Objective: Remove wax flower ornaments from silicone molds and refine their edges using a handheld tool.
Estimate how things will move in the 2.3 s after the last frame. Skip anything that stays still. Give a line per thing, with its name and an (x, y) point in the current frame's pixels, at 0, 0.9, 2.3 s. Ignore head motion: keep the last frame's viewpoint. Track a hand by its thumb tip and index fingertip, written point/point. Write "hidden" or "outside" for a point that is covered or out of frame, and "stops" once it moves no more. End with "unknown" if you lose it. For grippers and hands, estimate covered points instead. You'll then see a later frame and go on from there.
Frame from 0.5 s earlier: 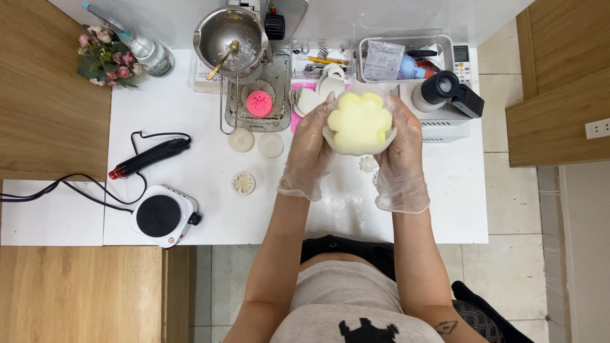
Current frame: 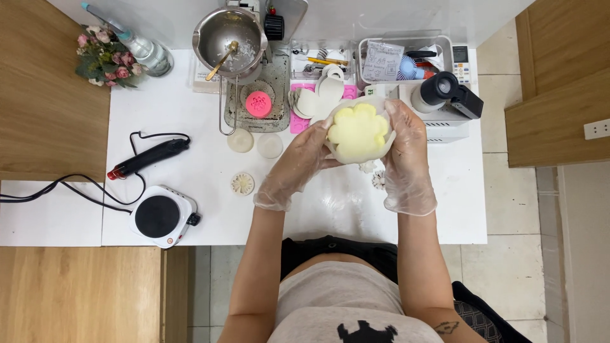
translucent silicone mold with yellow wax flower: (359, 131) (358, 143) (341, 131)
left hand: (323, 125)/(341, 121) (328, 138)/(336, 132) (318, 139)/(331, 130)
right hand: (394, 105)/(380, 109) (384, 137)/(377, 138) (367, 140)/(362, 124)

